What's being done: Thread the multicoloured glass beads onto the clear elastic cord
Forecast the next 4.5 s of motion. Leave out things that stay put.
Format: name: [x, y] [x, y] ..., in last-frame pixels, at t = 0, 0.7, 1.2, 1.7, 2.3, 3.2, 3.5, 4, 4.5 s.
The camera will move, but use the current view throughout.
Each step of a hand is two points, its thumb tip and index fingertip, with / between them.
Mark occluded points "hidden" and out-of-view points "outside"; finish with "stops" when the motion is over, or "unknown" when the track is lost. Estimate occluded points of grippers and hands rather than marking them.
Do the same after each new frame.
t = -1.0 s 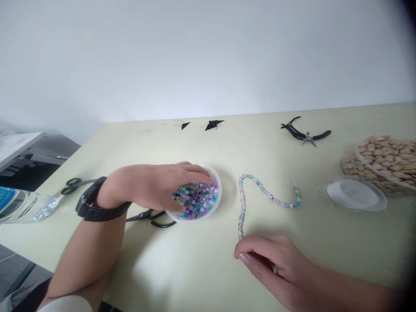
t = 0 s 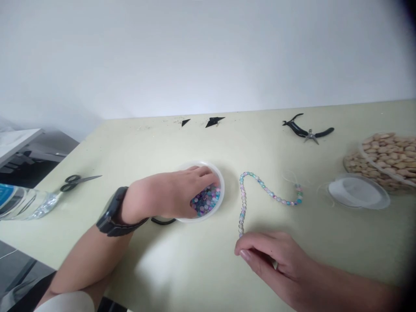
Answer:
clear cord strung with pastel beads: [251, 174] [252, 175] [250, 175] [250, 175] [251, 175] [254, 180] [254, 183] [259, 189] [256, 188]
handful of multicoloured glass beads: hidden hidden [195, 177] [193, 173] [193, 169] [192, 183] [191, 191] stops
left hand: [199, 208]/[215, 193] [198, 195]/[213, 195] [193, 179]/[205, 193] [193, 178]/[194, 186] [196, 175]/[198, 182] [193, 148]/[208, 185] [185, 143]/[204, 189] [180, 139]/[204, 186] [171, 138]/[202, 187]
right hand: [244, 252]/[248, 268] [244, 254]/[248, 270] [243, 253]/[249, 270] [244, 252]/[247, 269] [243, 255]/[245, 268] [242, 255]/[244, 266] [241, 256]/[242, 265] [240, 251]/[242, 260] [239, 245]/[240, 254]

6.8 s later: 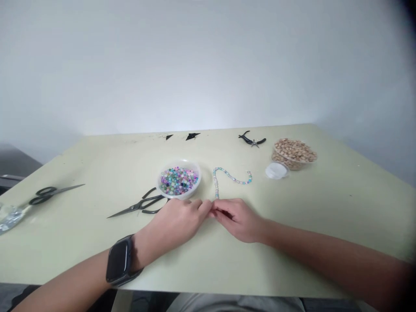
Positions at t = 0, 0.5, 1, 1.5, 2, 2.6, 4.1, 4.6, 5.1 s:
clear cord strung with pastel beads: [222, 169] [224, 171] [226, 179] [228, 178] [224, 177] [224, 178] [223, 179] [225, 179] [212, 179]
left hand: [207, 211]/[202, 213] [198, 200]/[194, 212] [177, 181]/[182, 197] [182, 190]/[184, 203] [185, 191]/[187, 205] [187, 191]/[188, 206] [187, 191]/[189, 206] [182, 184]/[187, 199] unknown
right hand: [214, 213]/[220, 221] [215, 210]/[212, 211] [256, 162]/[250, 165] [251, 171]/[246, 172] [246, 175]/[250, 177] [255, 160]/[255, 165] [250, 167]/[248, 169] [261, 156]/[263, 158] [270, 145]/[279, 144]

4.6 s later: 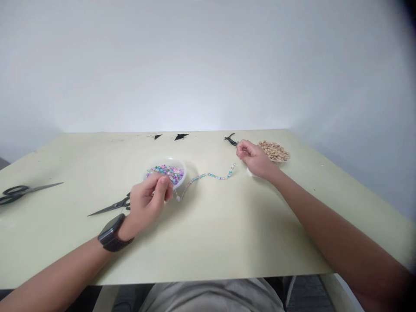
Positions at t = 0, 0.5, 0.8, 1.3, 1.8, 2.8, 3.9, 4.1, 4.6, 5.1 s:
clear cord strung with pastel beads: [207, 174] [196, 175] [174, 161] [178, 171] [172, 182] [172, 179] [172, 171] stops
right hand: [240, 154]/[242, 155] [247, 144]/[254, 143] [233, 129]/[241, 128] [204, 132]/[208, 133] [189, 142]/[199, 140] [187, 161]/[184, 161] [177, 148]/[186, 160] [170, 147]/[183, 160] [170, 142]/[188, 157] [166, 139]/[168, 145]

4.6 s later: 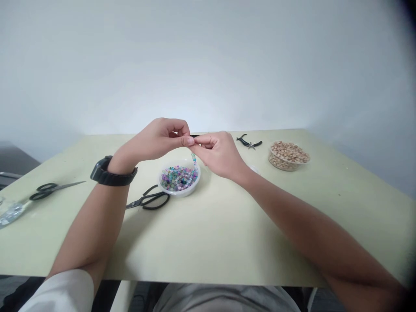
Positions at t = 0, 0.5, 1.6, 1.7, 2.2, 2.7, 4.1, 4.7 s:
left hand: [198, 142]/[184, 145] [195, 151]/[188, 150] [194, 147]/[187, 152] [195, 148]/[187, 152] [194, 149]/[189, 151] [193, 143]/[187, 150] [188, 155]/[183, 159] [189, 150]/[191, 152]
right hand: [190, 144]/[207, 158] [187, 140]/[187, 147] [189, 139]/[191, 143] [189, 140]/[191, 144] [188, 135]/[191, 141] [186, 133]/[189, 141] [187, 148]/[184, 155] [198, 136]/[197, 144]

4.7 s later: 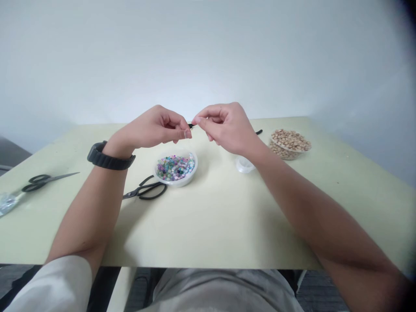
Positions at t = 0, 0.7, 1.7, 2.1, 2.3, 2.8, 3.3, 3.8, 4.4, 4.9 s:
left hand: [186, 138]/[188, 140] [185, 131]/[180, 139] [198, 145]/[190, 154] [195, 139]/[189, 148] [193, 137]/[187, 145] [193, 136]/[188, 145] [197, 141]/[189, 150] [199, 143]/[191, 152] [198, 146]/[191, 152] [196, 150]/[191, 155]
right hand: [196, 121]/[195, 130] [192, 132]/[194, 143] [194, 163]/[194, 168] [193, 161]/[192, 165] [190, 161]/[191, 166] [188, 158]/[195, 165] [190, 158]/[202, 164] [189, 160]/[201, 163] [191, 160]/[204, 164] [194, 162]/[200, 167]

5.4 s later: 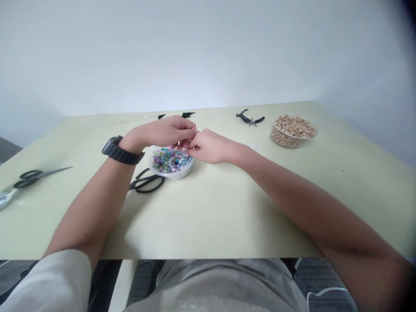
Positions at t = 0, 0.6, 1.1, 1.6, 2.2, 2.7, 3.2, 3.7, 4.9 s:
left hand: [193, 139]/[187, 145] [192, 139]/[187, 146] [193, 141]/[188, 144] [193, 141]/[188, 147] [199, 124]/[190, 135] [195, 119]/[188, 125] [189, 115]/[186, 117] [191, 118]/[188, 124] [192, 129]/[190, 132]
right hand: [191, 152]/[199, 158] [192, 152]/[198, 159] [188, 152]/[194, 160] [191, 153]/[200, 160] [191, 140]/[203, 151] [190, 141]/[200, 150] [188, 145]/[204, 151] [187, 140]/[198, 150] [183, 111]/[191, 126]

